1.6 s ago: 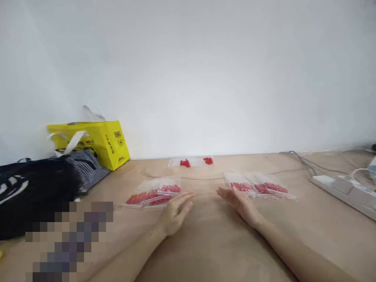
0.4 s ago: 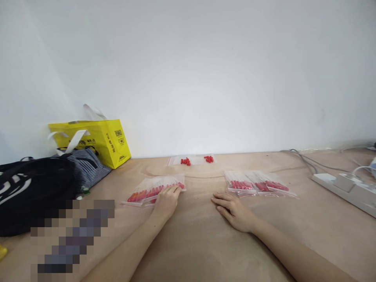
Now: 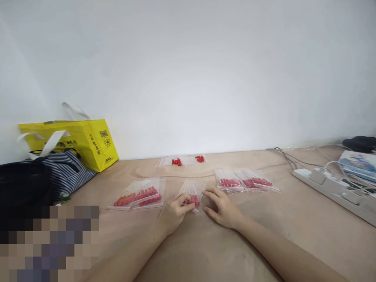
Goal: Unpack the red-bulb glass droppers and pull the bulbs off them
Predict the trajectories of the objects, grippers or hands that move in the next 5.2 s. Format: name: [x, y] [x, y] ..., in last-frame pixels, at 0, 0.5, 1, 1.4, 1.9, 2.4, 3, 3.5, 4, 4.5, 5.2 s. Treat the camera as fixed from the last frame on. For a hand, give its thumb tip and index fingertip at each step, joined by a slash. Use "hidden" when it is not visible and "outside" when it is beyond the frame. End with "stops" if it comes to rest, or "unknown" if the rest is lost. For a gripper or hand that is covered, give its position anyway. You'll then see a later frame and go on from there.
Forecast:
bunch of red-bulb glass droppers: [192, 199] [194, 192] [193, 191] [193, 191] [192, 190] [192, 189] [192, 190] [194, 193] [195, 194] stops
left hand: [189, 205]/[196, 207] [188, 198]/[187, 199] [185, 192]/[187, 195] [189, 194]/[190, 196] [194, 193]/[192, 198] [197, 196]/[193, 200] [198, 195]/[195, 200] [193, 200]/[189, 208] [186, 201]/[194, 195] [191, 210]/[191, 206] [189, 206]/[189, 195]
right hand: [207, 209]/[201, 194] [197, 200]/[194, 202] [199, 199]/[194, 201] [198, 201]/[192, 202] [193, 198]/[191, 203] [198, 195]/[198, 201] [196, 198]/[196, 201] [201, 189]/[198, 191] [208, 199]/[201, 201] [211, 195]/[205, 197] [203, 206]/[197, 196]

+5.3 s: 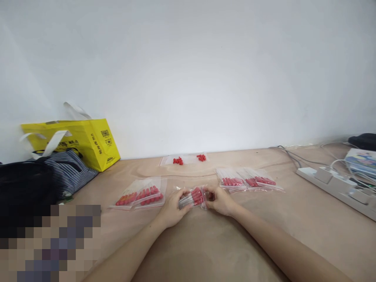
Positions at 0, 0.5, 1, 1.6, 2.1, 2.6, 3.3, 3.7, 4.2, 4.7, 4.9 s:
bunch of red-bulb glass droppers: [196, 196] [198, 199] [198, 201] [200, 201] [200, 200] [203, 198] [208, 193] [220, 192] [213, 189] stops
right hand: [205, 206]/[198, 195] [204, 210]/[200, 199] [204, 211]/[198, 201] [204, 213]/[201, 202] [206, 210]/[205, 200] [206, 209]/[205, 199] [201, 202]/[206, 193] [214, 195]/[220, 193] [217, 193]/[211, 190] [214, 191]/[215, 189] [216, 189]/[217, 187]

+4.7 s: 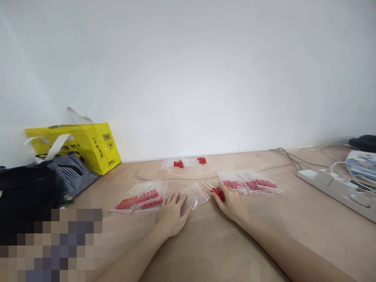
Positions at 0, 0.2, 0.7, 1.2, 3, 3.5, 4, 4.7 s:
clear zip bag: [194, 197] [194, 197] [192, 196] [192, 195] hidden [132, 189] stops
clear zip bag: [147, 193] [147, 193] [147, 193] [147, 193] [147, 193] [157, 187] [185, 196] [185, 197]
right hand: [215, 194]/[216, 192] [217, 192]/[217, 190] [214, 207]/[211, 200] [213, 202]/[214, 192] [206, 200]/[208, 199] [211, 200]/[210, 199] [226, 192]/[221, 187] [212, 205]/[204, 202]

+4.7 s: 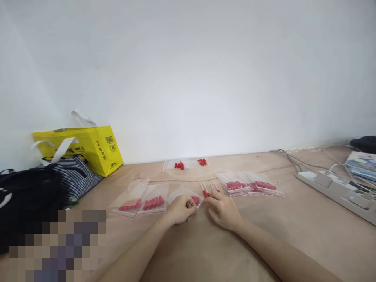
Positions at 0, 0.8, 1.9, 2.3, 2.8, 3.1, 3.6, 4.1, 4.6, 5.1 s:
red-bulb glass droppers: hidden hidden hidden hidden hidden hidden [196, 202] [202, 195] [207, 198] [226, 176]
left hand: [197, 208]/[195, 214] [199, 207]/[193, 213] [192, 203]/[193, 209] [185, 203]/[190, 204] [185, 208]/[192, 200] [187, 206]/[192, 201] [187, 208]/[191, 202] [187, 206]/[189, 201] [186, 205]/[189, 201] [182, 205]/[187, 203]
right hand: [212, 207]/[205, 204] [204, 204]/[203, 207] [201, 208]/[200, 213] [202, 210]/[202, 214] [198, 212]/[194, 203] [195, 210]/[195, 203] [195, 210]/[195, 204] [204, 200]/[202, 198] [207, 206]/[207, 199] [225, 178]/[224, 178]

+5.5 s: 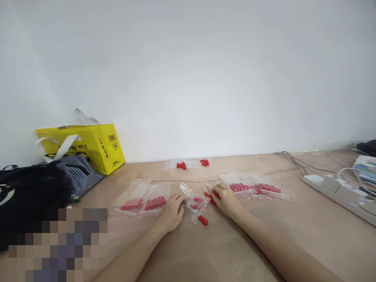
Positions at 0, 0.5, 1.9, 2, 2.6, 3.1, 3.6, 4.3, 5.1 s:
clear zip bag: [194, 202] [195, 202] [193, 201] [193, 201] [193, 203] [195, 200] [193, 199] [191, 198] [144, 185]
red-bulb glass droppers: [197, 202] [197, 202] [202, 206] [202, 206] [207, 204] [215, 199] [230, 180] [220, 195] [222, 192]
left hand: [181, 205]/[187, 206] [182, 206]/[187, 206] [187, 205]/[191, 198] [187, 206]/[192, 197] [185, 206]/[190, 194] [187, 206]/[189, 196] [186, 206]/[189, 192] [190, 211]/[196, 209] [136, 181]/[138, 179]
right hand: [213, 192]/[212, 198] [211, 210]/[209, 210] [199, 212]/[201, 208] [200, 211]/[201, 207] [205, 206]/[199, 205] [216, 201]/[208, 202] [227, 179]/[225, 179] [219, 200]/[218, 195] [224, 199]/[218, 200]

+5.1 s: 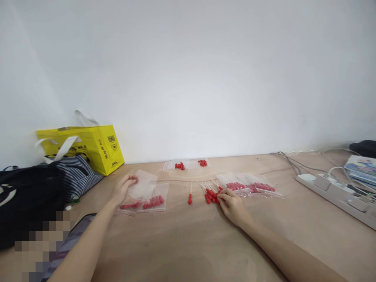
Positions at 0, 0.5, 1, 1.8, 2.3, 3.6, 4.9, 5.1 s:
clear zip bag: [143, 185] [140, 189] [136, 191] stops
clear zip bag: [154, 199] [154, 199] [154, 199] [154, 199] [154, 199] [158, 197] [171, 198] [173, 198]
red-bulb glass dropper: [190, 197] [190, 197] [178, 185] hidden hidden [176, 188] [198, 191] [194, 199]
left hand: [135, 181]/[138, 179] [144, 188]/[148, 183] [174, 190]/[178, 190] [210, 189]/[202, 183] [201, 191]/[200, 196] [158, 207]/[168, 206] [175, 205]/[171, 216] [180, 201]/[177, 211]
right hand: [221, 198]/[214, 199] [220, 197]/[219, 188] [227, 190]/[225, 189] [220, 189]/[219, 196] [218, 194]/[215, 197] [216, 202]/[211, 201] [199, 195]/[202, 196] [199, 196]/[201, 198]

